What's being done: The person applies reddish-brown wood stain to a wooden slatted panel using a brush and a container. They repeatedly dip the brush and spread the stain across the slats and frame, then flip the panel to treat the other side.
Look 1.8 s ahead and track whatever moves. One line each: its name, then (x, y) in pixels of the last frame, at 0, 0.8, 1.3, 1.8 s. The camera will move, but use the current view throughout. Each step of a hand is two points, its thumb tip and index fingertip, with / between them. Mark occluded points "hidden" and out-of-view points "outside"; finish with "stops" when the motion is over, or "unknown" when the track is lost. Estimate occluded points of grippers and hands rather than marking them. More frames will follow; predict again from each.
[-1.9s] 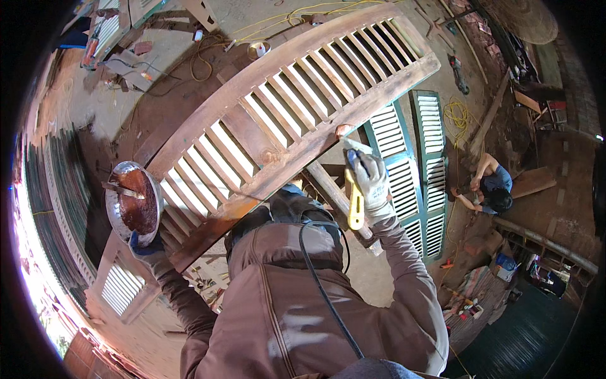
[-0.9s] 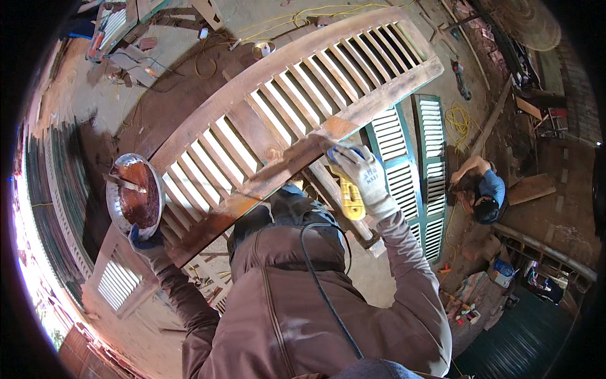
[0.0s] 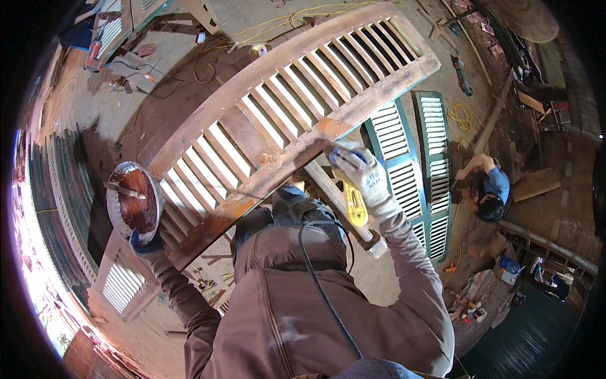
yellow-handled putty knife: (348, 186) (354, 160) (379, 161) (363, 172)
right hand: (343, 170)/(337, 154) (354, 148)/(348, 132) (372, 152)/(366, 132) (353, 160)/(348, 144)

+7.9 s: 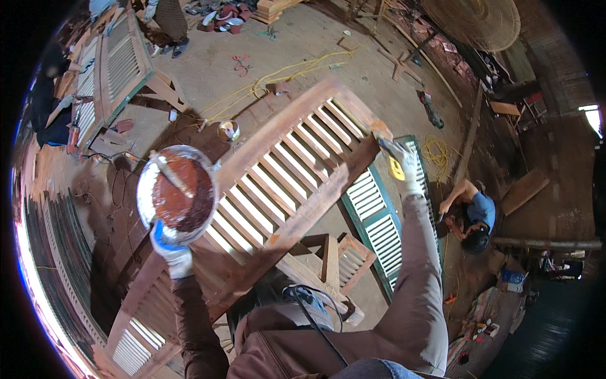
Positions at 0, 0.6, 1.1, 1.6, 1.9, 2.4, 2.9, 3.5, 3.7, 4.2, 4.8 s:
metal bowl of reddish-brown paste with stir stick: hidden (202, 194) (204, 195) (201, 193) (202, 193) (197, 193) (197, 188) (197, 189) (178, 217) (152, 339) (186, 347)
yellow-handled putty knife: (391, 159) (357, 126) (368, 107) (359, 102) (373, 112) (398, 163) (398, 165) (399, 165) (399, 160) (330, 216) (220, 251)
right hand: (389, 154)/(384, 141) (353, 119)/(347, 111) (358, 105)/(354, 96) (355, 100)/(349, 91) (365, 110)/(361, 102) (395, 154)/(394, 142) (395, 159)/(393, 146) (393, 156)/(389, 144) (398, 153)/(395, 141) (312, 220)/(314, 205) (208, 244)/(200, 234)

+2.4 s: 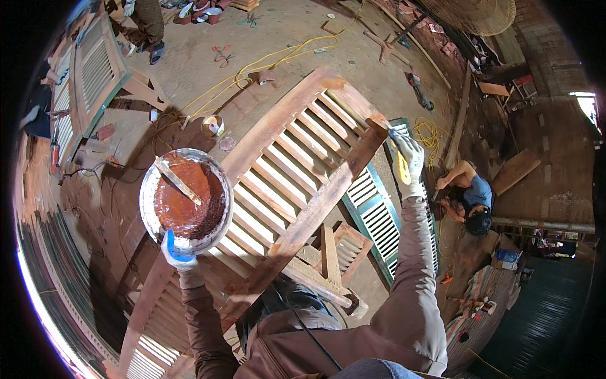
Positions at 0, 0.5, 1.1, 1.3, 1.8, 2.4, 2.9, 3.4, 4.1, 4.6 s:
metal bowl of reddish-brown paste with stir stick: (187, 201) (186, 196) (186, 198) (170, 231) (163, 357) (197, 358) (195, 354) (194, 353) (190, 356) (195, 367)
yellow-handled putty knife: (399, 155) (399, 158) (399, 157) (399, 152) (334, 221) (219, 265) (225, 236) (244, 223) (217, 249) (228, 267)
left hand: (173, 241)/(164, 230) (166, 236)/(164, 224) (166, 235)/(165, 224) (160, 273)/(158, 264) outside/(177, 376) outside outside/(206, 375) (209, 378)/(203, 374) outside/(201, 376) outside
right hand: (395, 146)/(394, 134) (396, 152)/(393, 137) (393, 148)/(388, 135) (398, 145)/(394, 132) (315, 226)/(316, 210) (206, 258)/(196, 249) (215, 242)/(212, 231) (231, 231)/(233, 219) (210, 249)/(201, 240) (217, 268)/(208, 262)

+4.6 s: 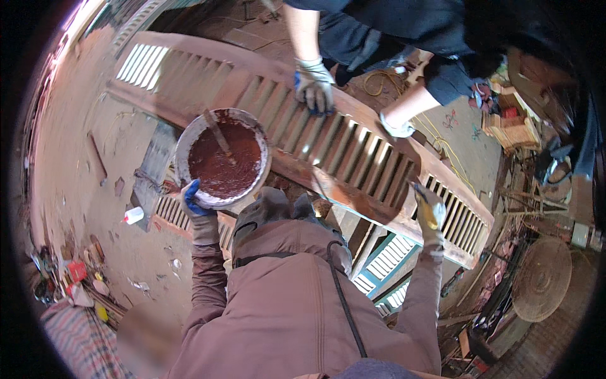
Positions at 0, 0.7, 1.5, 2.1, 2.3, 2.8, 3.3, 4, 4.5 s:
metal bowl of reddish-brown paste with stir stick: (223, 158) (212, 148) (165, 164) (145, 154) (144, 155) (143, 158) (143, 160) (145, 165) (150, 177)
yellow-handled putty knife: (424, 205) (245, 180) (269, 87) (270, 78) (269, 96) (267, 90) (264, 75) (226, 56) (230, 50)
left hand: (194, 189)/(197, 181) (190, 170)/(189, 161) (144, 193)/(148, 185) (127, 180)/(129, 176) (126, 182)/(128, 178) (126, 185)/(128, 181) (125, 186)/(127, 183) (130, 191)/(132, 187) (136, 198)/(138, 195)
right hand: (418, 195)/(419, 187) (240, 166)/(241, 159) (264, 79)/(260, 69) (265, 71)/(262, 62) (263, 86)/(258, 80) (261, 82)/(253, 77) (256, 71)/(251, 64) (227, 55)/(228, 55) (230, 55)/(235, 51)

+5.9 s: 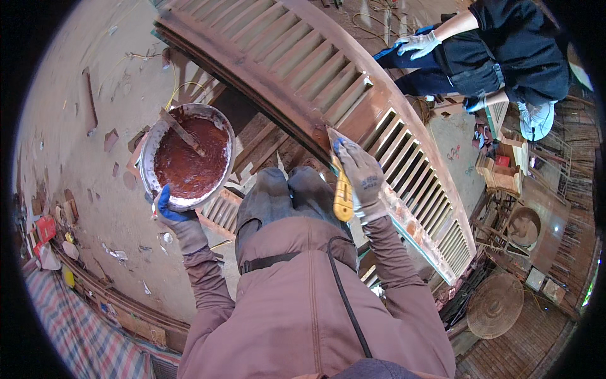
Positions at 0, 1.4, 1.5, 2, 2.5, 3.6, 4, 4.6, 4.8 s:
metal bowl of reddish-brown paste with stir stick: (187, 156) (189, 149) (188, 151) (188, 150) (184, 150) (183, 136) (184, 129) stops
yellow-handled putty knife: (340, 177) (329, 191) (335, 198) (347, 208) (342, 216) (320, 213) (319, 233) (370, 269) (378, 263)
left hand: (165, 190)/(165, 185) (161, 187)/(163, 179) (160, 188)/(161, 178) (163, 186)/(163, 180) (158, 189)/(158, 179) (147, 172)/(150, 161) (148, 167)/(152, 154) (151, 167)/(161, 148) (150, 166)/(156, 144)
right hand: (341, 162)/(340, 148) (326, 179)/(324, 163) (329, 189)/(327, 174) (340, 194)/(340, 184) (342, 198)/(352, 183) (324, 202)/(332, 186) (321, 220)/(330, 204) (368, 255)/(380, 245) (381, 251)/(391, 243)

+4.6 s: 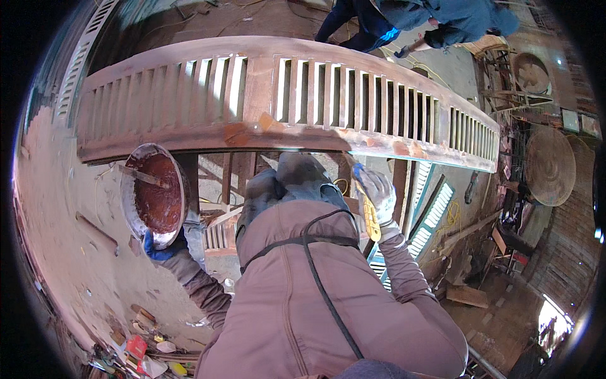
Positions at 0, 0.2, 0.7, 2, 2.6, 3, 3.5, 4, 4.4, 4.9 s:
metal bowl of reddish-brown paste with stir stick: (153, 196) (153, 197) (159, 186) (189, 206) (181, 193) (191, 194) (191, 192) (198, 191) (200, 194) (205, 193)
yellow-handled putty knife: (365, 200) (377, 189) (380, 183) (248, 108) (217, 179) (180, 171) (168, 136) (129, 51) (132, 77) (120, 69)
left hand: (148, 233)/(149, 217) (147, 233)/(146, 217) (157, 231)/(153, 224) (203, 244)/(204, 240) (202, 226)/(199, 222) (209, 220)/(205, 219) (204, 218)/(204, 216) (203, 214)/(199, 207) (208, 219)/(206, 214) (212, 216)/(212, 214)
right hand: (357, 188)/(357, 171) (374, 176)/(375, 163) (377, 175)/(376, 160) (236, 101)/(226, 95) (211, 179)/(204, 176) (184, 183)/(176, 184) (171, 149)/(169, 149) (126, 60)/(117, 60) (130, 73)/(123, 77) (116, 72)/(109, 75)

